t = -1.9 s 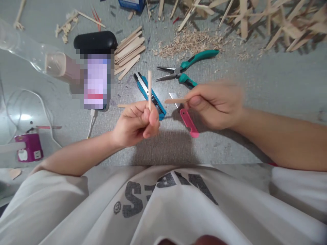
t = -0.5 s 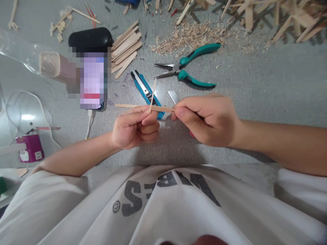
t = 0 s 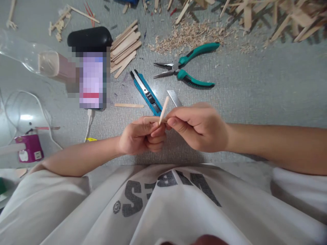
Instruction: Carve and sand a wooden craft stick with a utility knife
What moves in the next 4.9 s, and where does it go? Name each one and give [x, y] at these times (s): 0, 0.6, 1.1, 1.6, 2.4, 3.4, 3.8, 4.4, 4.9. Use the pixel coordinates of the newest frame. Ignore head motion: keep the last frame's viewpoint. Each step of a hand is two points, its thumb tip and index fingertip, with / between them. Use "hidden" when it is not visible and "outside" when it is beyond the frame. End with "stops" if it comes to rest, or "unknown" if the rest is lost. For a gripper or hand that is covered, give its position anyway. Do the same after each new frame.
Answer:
slotted wooden craft stick: [163, 114] [154, 103] [164, 111] [166, 112] [166, 101] [136, 77] [138, 85] [142, 98] [172, 108]
plain wooden craft stick: [168, 121] [157, 111] [150, 115] [150, 110] [164, 111] [165, 106] [149, 101] [128, 83] [130, 90]
left hand: [170, 120]/[149, 135] [163, 110]/[141, 129] [170, 116]/[148, 132] [174, 120]/[146, 134] [156, 112]/[154, 119] [133, 85]/[140, 97] unknown
right hand: [163, 120]/[169, 133] [169, 114]/[182, 125] [162, 117]/[170, 129] [169, 125]/[180, 131] [160, 120]/[186, 135] [156, 118]/[179, 135] [142, 110]/[161, 119] [133, 96]/[141, 101] [175, 106]/[179, 101]

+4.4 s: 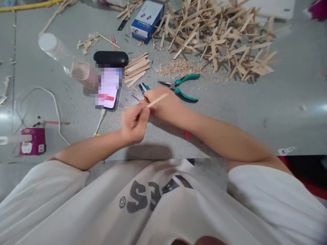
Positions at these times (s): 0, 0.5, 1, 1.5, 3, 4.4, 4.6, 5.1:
slotted wooden craft stick: [155, 102] [171, 113] [162, 102] [166, 102] [169, 109] [167, 102] [163, 100] [163, 100]
pink-handled knife: [187, 134] [187, 134] [185, 108] [173, 108] [175, 106] [176, 106] [174, 103] [173, 106]
left hand: [150, 110]/[156, 112] [161, 116]/[158, 125] [162, 107]/[159, 118] [166, 108]/[162, 119] [170, 114]/[168, 125] [171, 109]/[162, 117] [168, 110]/[163, 113] [168, 110]/[163, 113]
right hand: [141, 102]/[146, 107] [172, 113]/[174, 110] [181, 112]/[182, 111] [163, 111]/[172, 114] [164, 109]/[175, 115] [173, 113]/[165, 107] [173, 109]/[167, 105] [172, 110]/[167, 105]

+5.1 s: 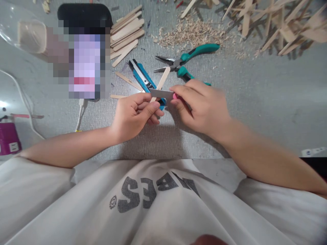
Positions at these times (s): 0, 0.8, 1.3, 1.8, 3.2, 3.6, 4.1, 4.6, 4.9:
slotted wooden craft stick: [160, 85] [166, 93] [162, 99] [159, 98] [159, 110] [158, 111] [134, 96] [164, 164] [162, 155]
pink-handled knife: [172, 96] [191, 95] [172, 110] [165, 110] [166, 117] [165, 118] [172, 83] [176, 87] [176, 87]
left hand: [166, 101]/[160, 103] [170, 104]/[159, 115] [169, 114]/[156, 123] [169, 114]/[156, 122] [169, 125]/[160, 131] [168, 122]/[157, 131] [159, 117]/[143, 114] [164, 170]/[157, 160] [159, 172]/[158, 155]
right hand: [172, 100]/[166, 92] [190, 102]/[172, 97] [168, 116]/[162, 111] [162, 118]/[158, 115] [165, 124]/[161, 120] [162, 123]/[159, 120] [171, 85]/[172, 84] [161, 155]/[139, 130] [156, 140]/[139, 132]

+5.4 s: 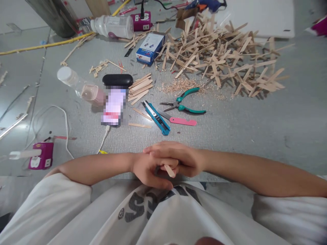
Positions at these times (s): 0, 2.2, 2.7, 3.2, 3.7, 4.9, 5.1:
slotted wooden craft stick: [170, 171] [162, 146] [155, 131] [154, 121] [157, 118] [161, 122] [161, 122]
blue utility knife: [156, 118] [156, 116] [177, 100] [188, 122] [177, 130] [176, 133] [176, 133]
left hand: [169, 192]/[162, 173] [159, 154]/[156, 156] [155, 135]/[149, 147] [155, 124]/[148, 138] [159, 121]/[150, 136] [162, 126]/[154, 140] [165, 125]/[153, 139]
right hand: [168, 180]/[151, 155] [161, 125]/[157, 111] [180, 116]/[177, 104] [182, 131]/[186, 120] [173, 138]/[167, 129] stops

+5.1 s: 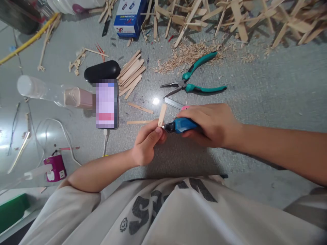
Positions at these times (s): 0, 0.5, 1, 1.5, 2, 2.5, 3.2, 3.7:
slotted wooden craft stick: [161, 118] [162, 117] [162, 119] [165, 126] [163, 124] [159, 118] [162, 120] [162, 121]
blue utility knife: [184, 125] [185, 125] [184, 127] [185, 133] [183, 133] [184, 128] stops
left hand: [166, 124]/[157, 138] [164, 124]/[155, 138] [167, 126]/[153, 142] [167, 137]/[156, 150] [169, 134]/[157, 149] [164, 123]/[151, 139] [166, 127]/[151, 142] [164, 128]/[150, 141]
right hand: [179, 134]/[173, 121] [182, 136]/[173, 121] [183, 134]/[172, 119] [179, 139]/[177, 131] [178, 139]/[177, 130] [183, 136]/[178, 123] stops

